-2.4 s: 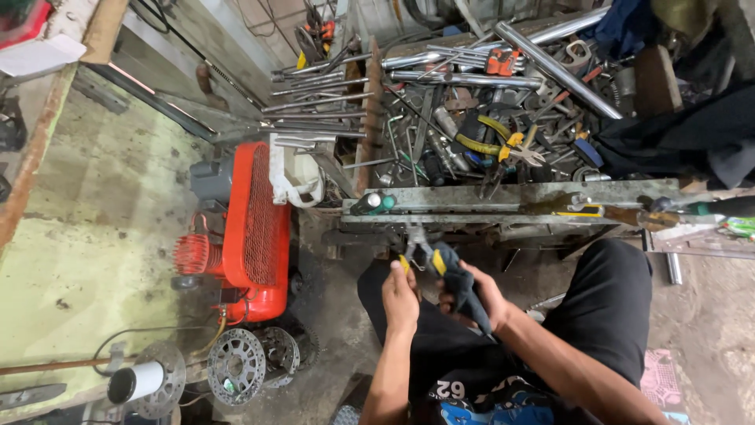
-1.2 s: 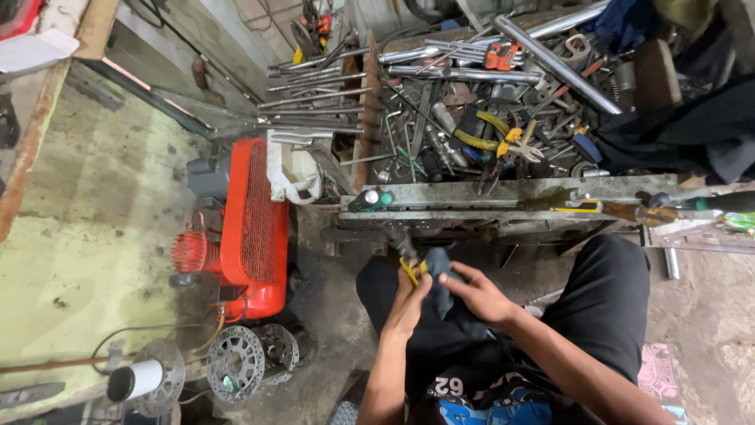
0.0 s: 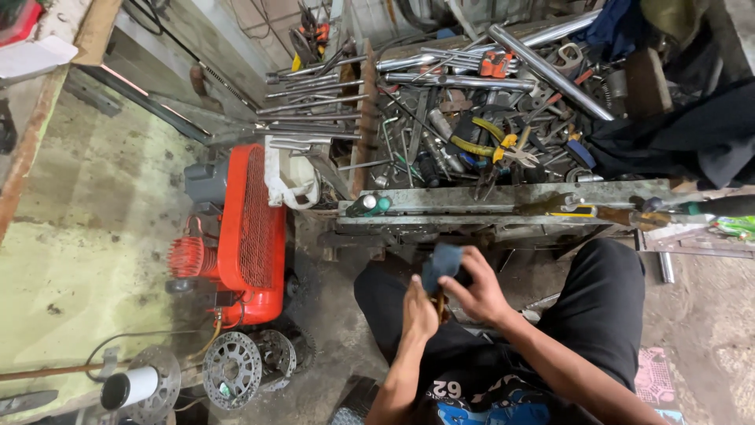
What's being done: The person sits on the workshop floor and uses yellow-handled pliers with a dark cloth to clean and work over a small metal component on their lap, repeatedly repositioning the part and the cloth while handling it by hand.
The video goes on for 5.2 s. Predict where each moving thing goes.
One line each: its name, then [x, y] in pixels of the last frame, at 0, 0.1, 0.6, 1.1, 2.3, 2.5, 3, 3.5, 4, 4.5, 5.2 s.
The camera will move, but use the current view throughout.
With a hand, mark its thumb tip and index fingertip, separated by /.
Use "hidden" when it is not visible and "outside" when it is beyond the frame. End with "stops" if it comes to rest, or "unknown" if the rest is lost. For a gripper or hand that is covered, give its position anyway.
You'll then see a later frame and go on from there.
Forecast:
yellow-handled pliers: [438, 301] [443, 302] [432, 302] [441, 308] [439, 311] [437, 312] [444, 311] [442, 310] [437, 306] [436, 304] [437, 316]
dark blue-grey cloth: [444, 267] [443, 264] [450, 267] [466, 261] [448, 271] [449, 276] [465, 273] [446, 272] [447, 271] [461, 274] [456, 287]
left hand: [414, 274]/[438, 281] [418, 275]/[442, 288] [409, 282]/[428, 293] [418, 288]/[434, 299] [436, 315]/[417, 291] [425, 313]/[418, 288] [428, 306]/[427, 291] [426, 302]/[422, 296] [423, 298]/[419, 290] [424, 302]/[422, 290] [415, 291]/[443, 314]
right hand: [442, 280]/[446, 262] [444, 278]/[453, 259] [449, 274]/[459, 257] [465, 261]/[477, 246] [445, 271]/[459, 250] [448, 276]/[460, 259] [455, 263]/[467, 248] [441, 276]/[452, 256] [441, 279]/[453, 258] [455, 274]/[467, 257] [450, 281]/[465, 265]

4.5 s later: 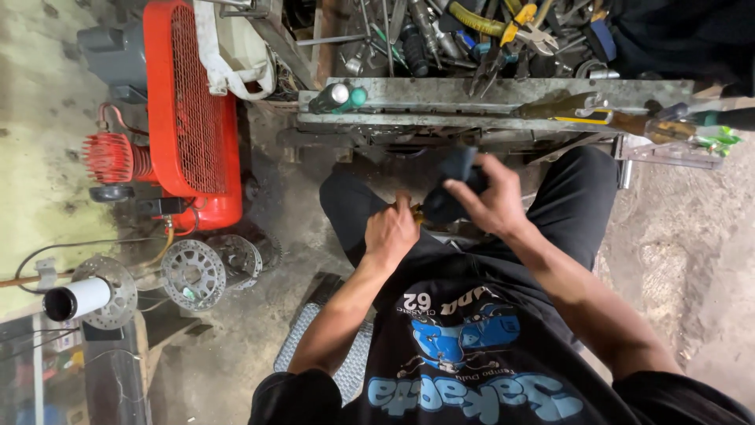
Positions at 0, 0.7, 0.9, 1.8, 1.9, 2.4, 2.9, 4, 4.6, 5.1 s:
dark blue-grey cloth: [454, 184] [445, 197] [464, 167] [472, 161] [445, 183] [437, 181] [455, 183] [462, 166] [424, 182] [425, 183]
left hand: [405, 212]/[404, 198] [397, 200]/[426, 224] [388, 196]/[421, 222] [406, 187]/[435, 212] [404, 186]/[435, 218] [407, 184]/[437, 224] [401, 184]/[435, 218] [438, 215]/[402, 201] [409, 211]/[395, 186] [405, 211]/[389, 185]
right hand: [448, 185]/[462, 163] [439, 191]/[457, 172] [459, 170]/[476, 158] [471, 164]/[482, 144] [442, 196]/[456, 170] [440, 194]/[451, 173] [447, 181]/[463, 163] [457, 160]/[479, 148] [424, 188]/[438, 168] [425, 184]/[439, 163]

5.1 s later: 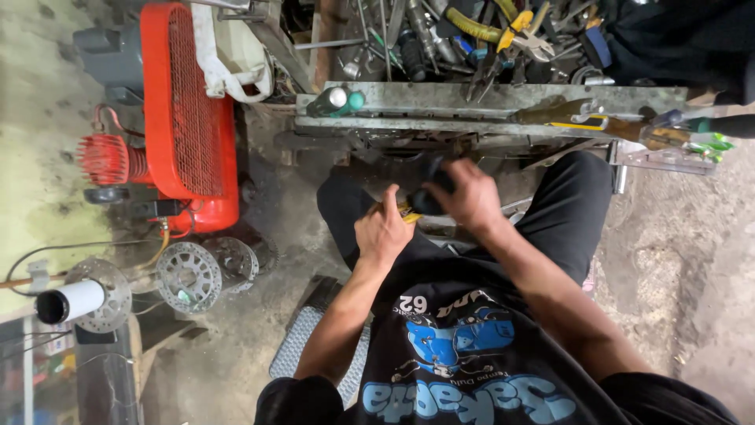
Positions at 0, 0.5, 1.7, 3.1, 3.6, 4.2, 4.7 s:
yellow-handled pliers: [409, 213] [416, 199] [418, 200] [412, 220] [411, 229] [421, 220] [424, 210]
dark blue-grey cloth: [429, 185] [446, 199] [479, 167] [467, 163] [427, 205] [459, 174] [471, 173]
left hand: [408, 213]/[393, 186] [399, 190]/[404, 203] [426, 199]/[402, 189] [399, 201]/[414, 227] [401, 203]/[409, 233] [406, 200]/[428, 226] [407, 198]/[408, 202]
right hand: [429, 186]/[443, 165] [439, 192]/[448, 182] [485, 172]/[500, 145] [475, 173]/[481, 146] [442, 231]/[432, 223] [473, 183]/[467, 172] [478, 183]/[493, 152]

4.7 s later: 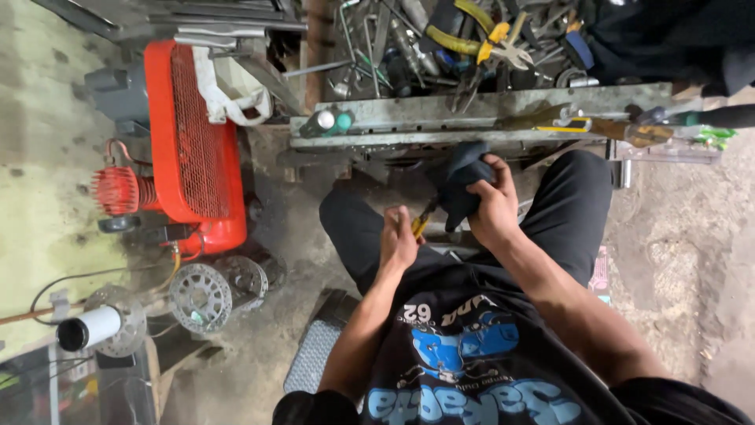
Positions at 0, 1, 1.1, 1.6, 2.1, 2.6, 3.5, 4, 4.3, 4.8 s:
yellow-handled pliers: [422, 220] [419, 228] [417, 230] [394, 224] [399, 212] [404, 216] [409, 209] [426, 218] [406, 224] [402, 233]
dark blue-grey cloth: [464, 181] [435, 213] [441, 214] [463, 200] [440, 202] [436, 187] [452, 213] [449, 190] [487, 167] [471, 204]
left hand: [404, 209]/[406, 213] [411, 209]/[401, 203] [410, 214]/[399, 205] [386, 210]/[380, 199] [393, 198]/[378, 187] [400, 205]/[384, 189] [405, 200]/[400, 185] [412, 202]/[414, 203] [391, 207]/[402, 223] [394, 212]/[398, 227]
right hand: [471, 189]/[483, 158] [464, 226]/[444, 214] [471, 221]/[452, 210] [485, 213]/[469, 196] [470, 217]/[450, 204] [464, 205]/[449, 190] [477, 221]/[461, 196] [441, 213]/[464, 193] [472, 185]/[499, 166] [460, 203]/[458, 182]

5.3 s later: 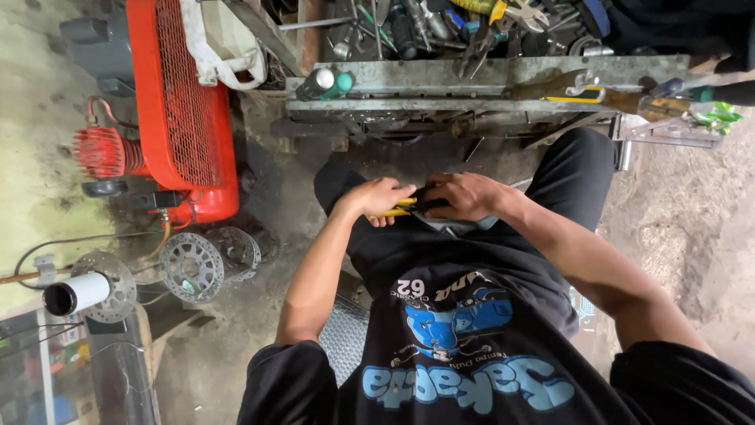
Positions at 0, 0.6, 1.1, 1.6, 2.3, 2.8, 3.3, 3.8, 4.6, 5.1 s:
yellow-handled pliers: [407, 207] [402, 172] [419, 179] [415, 182] [415, 186] [421, 182] [431, 181] [439, 185] [451, 189] [452, 192]
dark blue-grey cloth: [439, 209] [440, 205] [444, 184] [438, 186] [451, 180] [444, 183] [451, 179] [444, 180] [449, 181] [454, 182]
left hand: [414, 187]/[401, 202] [385, 167]/[405, 168] [383, 166]/[416, 169] [389, 168]/[415, 189] [386, 177]/[415, 209] [394, 175]/[428, 200] [421, 223]/[437, 224] [441, 229]/[449, 232] [438, 238]/[443, 250] [408, 191]/[461, 228]
right hand: [430, 216]/[426, 204] [419, 203]/[419, 188] [444, 152]/[435, 157] [442, 157]/[429, 166] [454, 161]/[451, 148] [444, 161]/[436, 155] [454, 149]/[439, 143] [448, 155]/[435, 152] [467, 166]/[433, 149] [474, 169]/[443, 150]

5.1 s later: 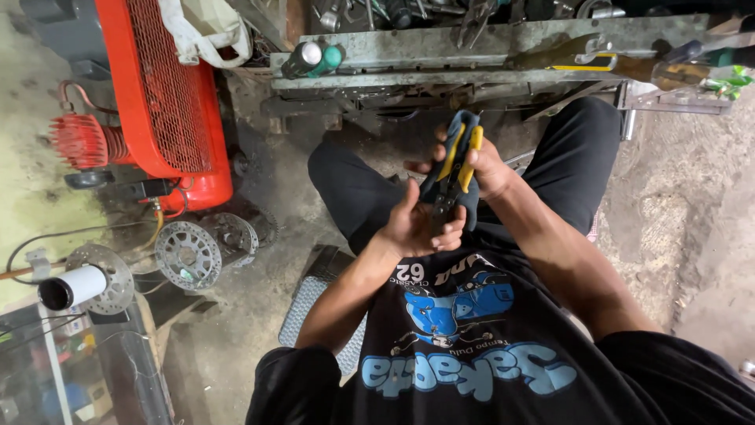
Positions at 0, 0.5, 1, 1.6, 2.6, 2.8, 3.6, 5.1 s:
yellow-handled pliers: [454, 179] [460, 188] [457, 191] [459, 194] [432, 180] [426, 177] [434, 188] [444, 182]
dark blue-grey cloth: [455, 169] [463, 174] [465, 177] [467, 173] [468, 141] [437, 148] [483, 151] [472, 191]
left hand: [407, 180]/[464, 217] [436, 197]/[467, 216] [428, 182]/[484, 211] [428, 196]/[476, 217] [413, 184]/[445, 191] [414, 179]/[444, 189] [412, 191]/[428, 206] [439, 200]/[430, 166]
right hand: [476, 156]/[444, 135] [486, 177]/[452, 152] [485, 188]/[454, 165] [498, 192]/[452, 166] [462, 150]/[473, 136] [439, 167]/[440, 155] [529, 105]/[498, 113] [481, 154]/[455, 170]

